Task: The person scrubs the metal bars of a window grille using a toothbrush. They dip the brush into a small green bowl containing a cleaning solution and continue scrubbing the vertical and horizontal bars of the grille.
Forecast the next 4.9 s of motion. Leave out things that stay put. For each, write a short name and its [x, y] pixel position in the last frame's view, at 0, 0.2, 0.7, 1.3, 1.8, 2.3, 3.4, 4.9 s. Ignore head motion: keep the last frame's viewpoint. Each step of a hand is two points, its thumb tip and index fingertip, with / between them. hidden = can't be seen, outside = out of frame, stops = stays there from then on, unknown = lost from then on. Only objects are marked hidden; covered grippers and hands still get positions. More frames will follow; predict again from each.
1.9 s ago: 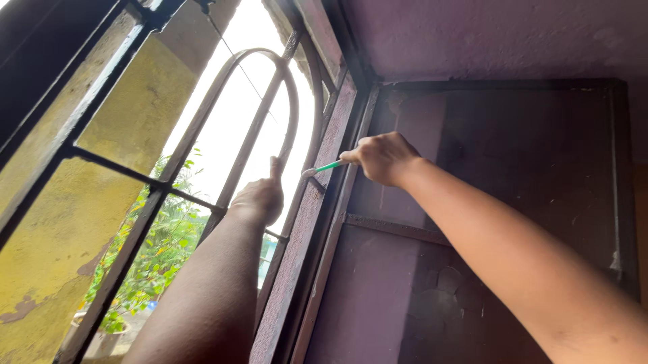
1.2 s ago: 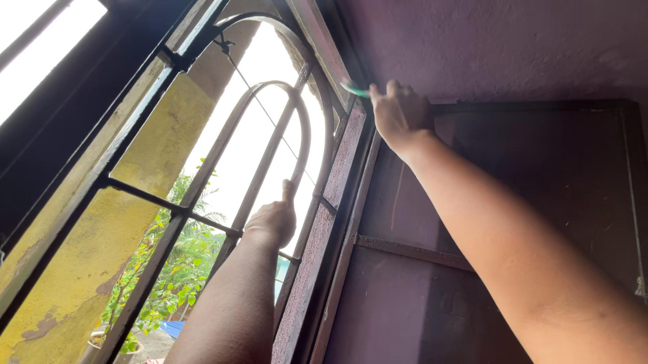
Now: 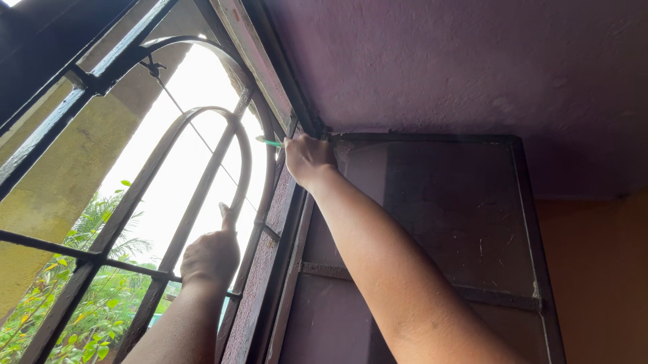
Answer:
green toothbrush: [276, 144] [274, 168] [266, 218] [235, 255] [209, 288] [213, 279] [243, 207] [248, 197]
left hand: [228, 230]/[217, 205] [229, 231]/[216, 204] [236, 236]/[218, 200] [200, 226]/[193, 186] [189, 242]/[181, 232] [190, 255]/[178, 249] [179, 234]/[176, 240] [192, 231]/[184, 242]
right hand: [289, 140]/[295, 150] [286, 167]/[289, 177] [284, 234]/[279, 228] [262, 264]/[254, 273] [233, 286]/[221, 280] [232, 279]/[234, 285] [268, 204]/[257, 204] [275, 204]/[261, 200]

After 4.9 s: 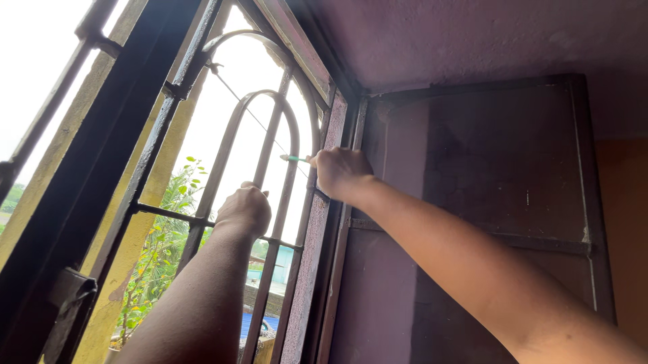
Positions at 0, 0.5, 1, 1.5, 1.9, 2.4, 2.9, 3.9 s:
green toothbrush: [301, 160] [289, 210] [316, 123] [302, 106] [304, 107] [314, 157] [296, 221] [275, 201]
left hand: [259, 192]/[253, 201] [255, 192]/[251, 202] [258, 190]/[254, 201] [255, 190]/[255, 198] [259, 190]/[255, 200] [254, 194]/[252, 200] [246, 249]/[243, 234] [203, 198]/[195, 167]
right hand: [325, 164]/[312, 162] [324, 210]/[304, 208] [330, 127]/[319, 126] [310, 111]/[305, 109] [313, 111]/[307, 113] [322, 155]/[314, 159] [302, 220]/[307, 233] [306, 205]/[290, 207]

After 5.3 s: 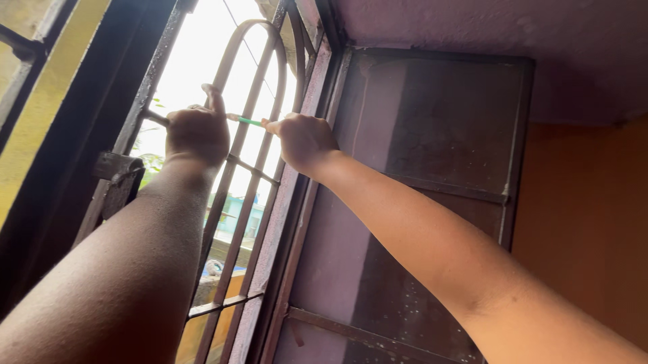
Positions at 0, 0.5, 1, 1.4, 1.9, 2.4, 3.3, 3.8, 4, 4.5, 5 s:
green toothbrush: [253, 122] [251, 126] [262, 84] [266, 47] [299, 94] [284, 44] [269, 169] [247, 121] [254, 76] outside outside
left hand: [215, 115]/[200, 86] [219, 119]/[198, 83] [213, 120]/[194, 82] [223, 130]/[193, 83] [202, 106]/[190, 70] [200, 105]/[188, 74] [194, 122]/[183, 112] [186, 128]/[166, 137] [185, 130]/[169, 138] [183, 120]/[172, 132] [192, 121]/[173, 132]
right hand: [280, 126]/[267, 126] [283, 131]/[264, 125] [296, 90]/[273, 82] [287, 52]/[283, 54] [305, 85]/[298, 103] [291, 45]/[288, 55] [295, 172]/[292, 172] [258, 116]/[251, 130] [274, 68]/[264, 81] outside outside/[303, 0]

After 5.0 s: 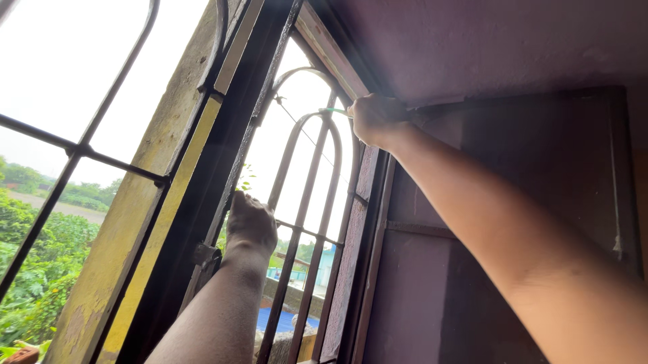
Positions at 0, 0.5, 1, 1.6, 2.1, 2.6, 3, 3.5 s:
green toothbrush: [341, 111] [308, 185] [319, 153] [291, 208] [387, 180] [409, 213] [400, 214] [346, 309]
left hand: [268, 217]/[254, 227] [262, 219]/[250, 220] [266, 221]/[249, 226] [281, 221]/[253, 216] [253, 229]/[247, 222] [283, 220]/[268, 213] [298, 226]/[267, 216] [291, 269]/[297, 228]
right hand: [361, 114]/[350, 115] [339, 188]/[321, 184] [345, 162]/[328, 156] [326, 217]/[304, 206] [402, 194]/[393, 184] [420, 229]/[414, 225] [405, 226]/[402, 224] [340, 340]/[345, 315]

